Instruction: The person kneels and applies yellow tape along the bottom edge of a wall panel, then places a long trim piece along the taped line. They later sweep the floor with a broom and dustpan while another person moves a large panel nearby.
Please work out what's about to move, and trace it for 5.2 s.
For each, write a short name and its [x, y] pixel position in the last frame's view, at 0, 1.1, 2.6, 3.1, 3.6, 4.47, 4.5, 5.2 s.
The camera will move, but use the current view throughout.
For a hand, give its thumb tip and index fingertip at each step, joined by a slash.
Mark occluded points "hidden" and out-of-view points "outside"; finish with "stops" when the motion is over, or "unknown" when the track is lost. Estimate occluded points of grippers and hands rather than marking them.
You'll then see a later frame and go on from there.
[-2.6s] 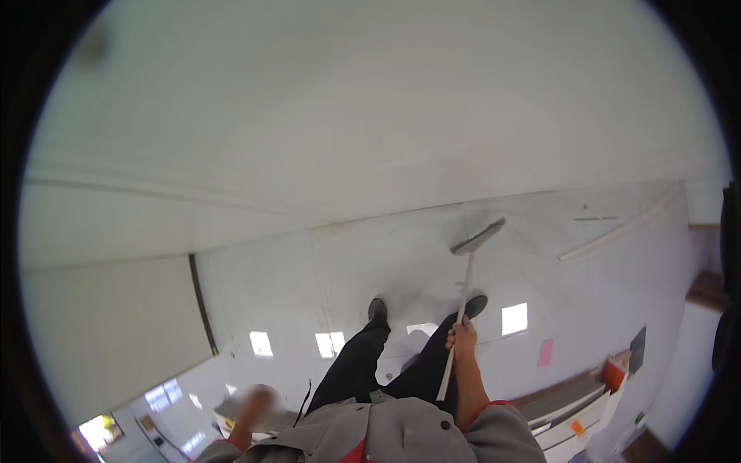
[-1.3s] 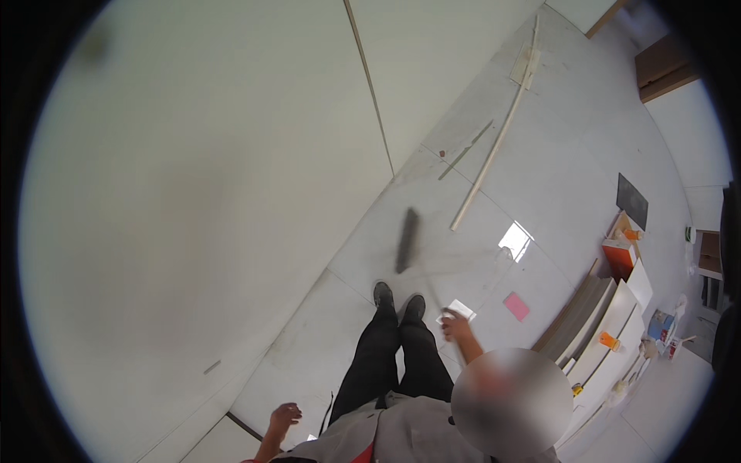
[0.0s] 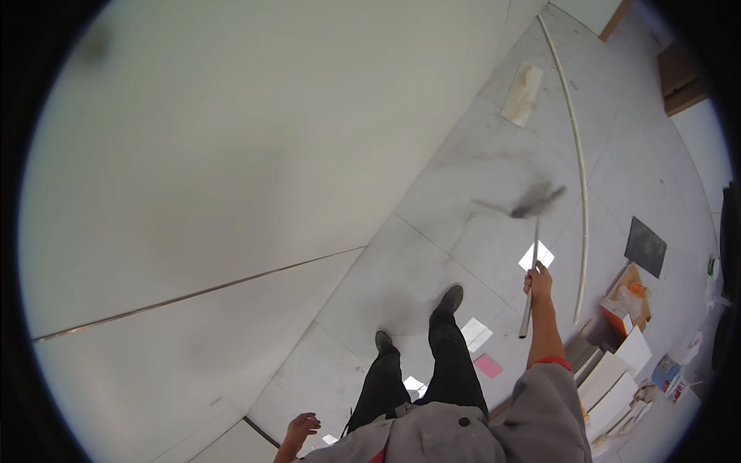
broom with gray bristles: [536, 241] [436, 216] [623, 123] [531, 94] [618, 94] [574, 26] [569, 22] [625, 66]
left hand: [313, 419]/[315, 415] [325, 316]/[327, 318] [439, 106]/[435, 118] [538, 193]/[535, 207] [505, 142]/[500, 155] [540, 77]/[535, 87] [542, 70]/[537, 80] [542, 29]/[538, 36]
right hand: [525, 273]/[530, 264] [459, 244]/[454, 241] [628, 141]/[628, 141] [564, 109]/[553, 112] [626, 114]/[624, 115] [595, 42]/[590, 46] [590, 37]/[585, 41] [638, 76]/[635, 79]

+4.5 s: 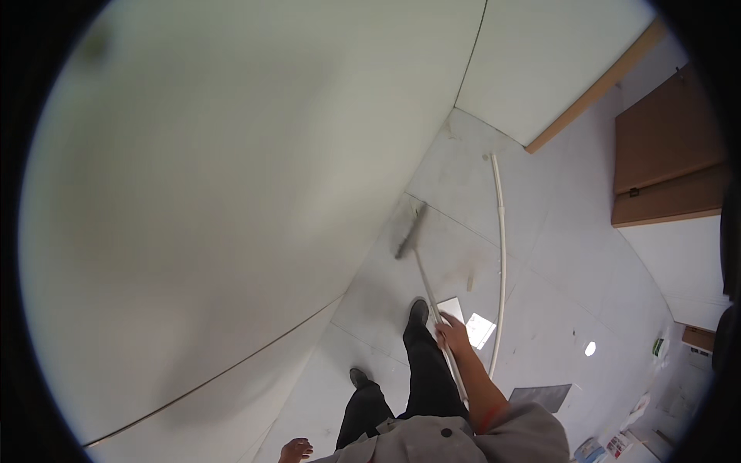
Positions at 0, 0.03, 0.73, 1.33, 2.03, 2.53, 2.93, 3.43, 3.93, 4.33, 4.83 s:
broom with gray bristles: [424, 275] [419, 266] [507, 311] [498, 168] [533, 165] [539, 140] [542, 147] [536, 145] [521, 131] [510, 124] [509, 124]
left hand: [303, 444]/[304, 442] [303, 442]/[304, 440] [313, 397]/[314, 394] [330, 320]/[329, 323] [359, 286]/[353, 281] [382, 261]/[378, 269] [396, 280]/[389, 287] [398, 285]/[394, 292] [392, 294]/[389, 302] [400, 299]/[397, 307] [452, 338]/[451, 344]
right hand: [438, 326]/[438, 314] [436, 310]/[435, 301] [509, 348]/[509, 338] [507, 189]/[508, 192] [540, 188]/[539, 189] [557, 181]/[552, 173] [569, 190]/[562, 180] [556, 188]/[552, 179] [545, 174]/[540, 166] [531, 161]/[526, 153] [535, 156]/[527, 148]

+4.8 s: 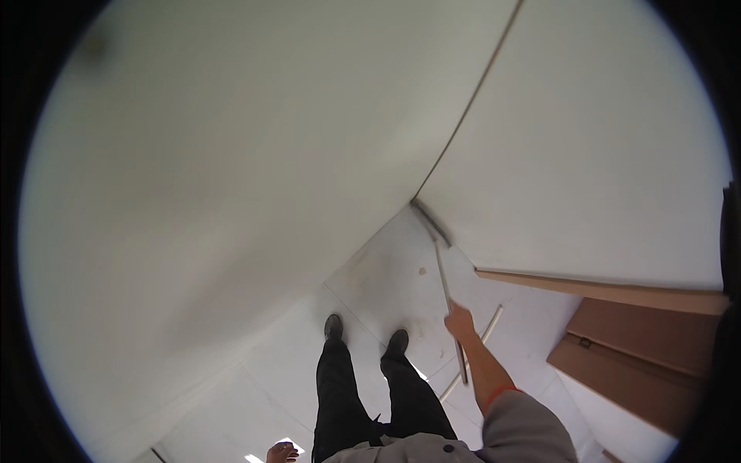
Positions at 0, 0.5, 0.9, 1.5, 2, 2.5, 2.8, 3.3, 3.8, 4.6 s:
broom with gray bristles: [441, 267] [407, 339] [379, 336] [349, 394] [328, 399] outside [256, 420] outside [223, 413] [215, 442]
left hand: [287, 444]/[289, 445] outside outside outside outside outside outside outside outside outside
right hand: [449, 319]/[448, 303] [450, 375]/[443, 359] [409, 380]/[408, 360] [385, 411]/[375, 396] [354, 413]/[347, 400] outside/[326, 459] [278, 429]/[277, 424] outside [247, 415]/[247, 414] [217, 444]/[216, 444]

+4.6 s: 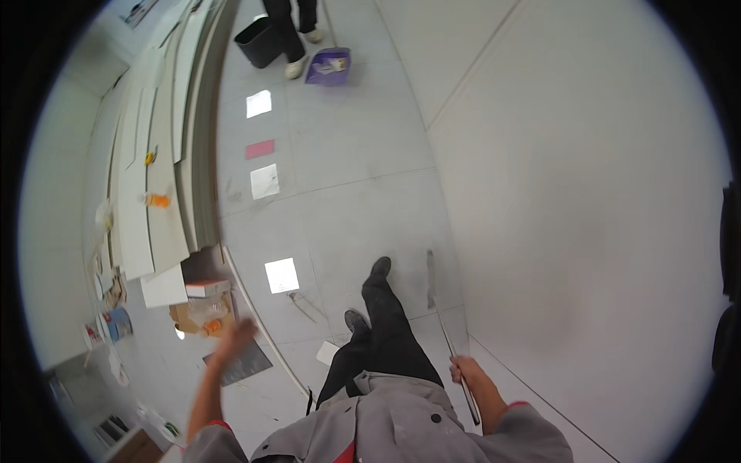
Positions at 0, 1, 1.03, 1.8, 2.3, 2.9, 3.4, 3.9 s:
broom with gray bristles: [441, 323] [394, 171] [390, 167] [416, 114] [424, 94] [403, 59] [395, 19] outside
left hand: [249, 333]/[249, 323] [243, 325]/[246, 329] [240, 323]/[244, 327] [231, 274]/[235, 280] [293, 256]/[296, 263] [305, 189]/[305, 200] [295, 160]/[296, 172] [302, 102]/[305, 115]
right hand: [450, 357]/[453, 361] [407, 208]/[406, 214] [408, 204]/[408, 210] [407, 148]/[410, 150] [425, 123]/[427, 128] [414, 78]/[416, 82] [389, 31]/[388, 32] [397, 3]/[398, 5]

